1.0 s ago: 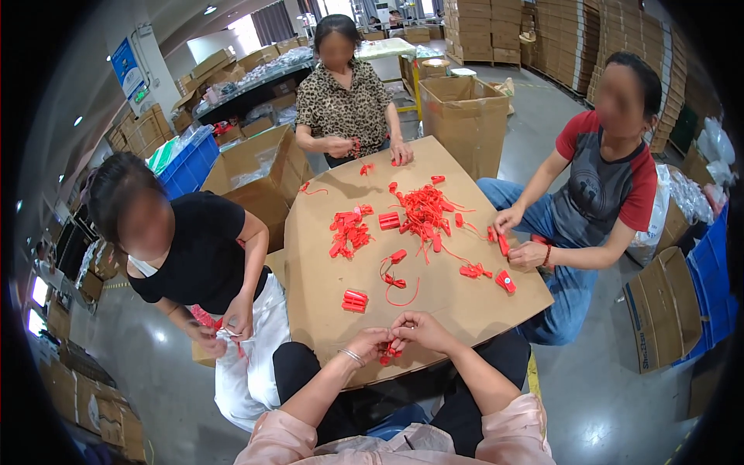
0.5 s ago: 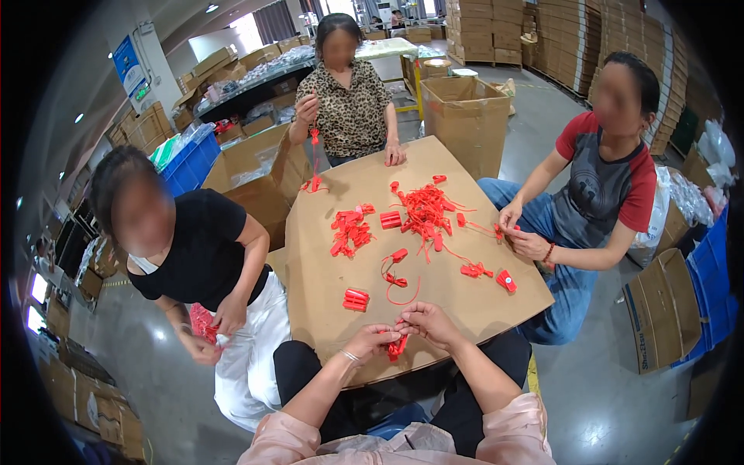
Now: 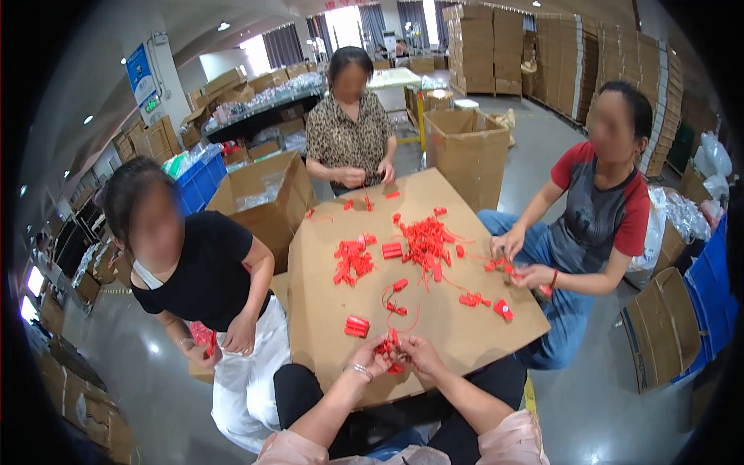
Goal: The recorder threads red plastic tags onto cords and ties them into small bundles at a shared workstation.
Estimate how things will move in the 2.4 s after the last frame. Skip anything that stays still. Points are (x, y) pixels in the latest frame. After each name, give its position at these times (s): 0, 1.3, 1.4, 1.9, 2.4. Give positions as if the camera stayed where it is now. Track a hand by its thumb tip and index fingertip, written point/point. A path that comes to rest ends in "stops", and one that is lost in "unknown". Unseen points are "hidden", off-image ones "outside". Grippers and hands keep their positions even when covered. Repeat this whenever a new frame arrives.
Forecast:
left hand: (384, 335)/(389, 336) (393, 347)/(395, 346) stops

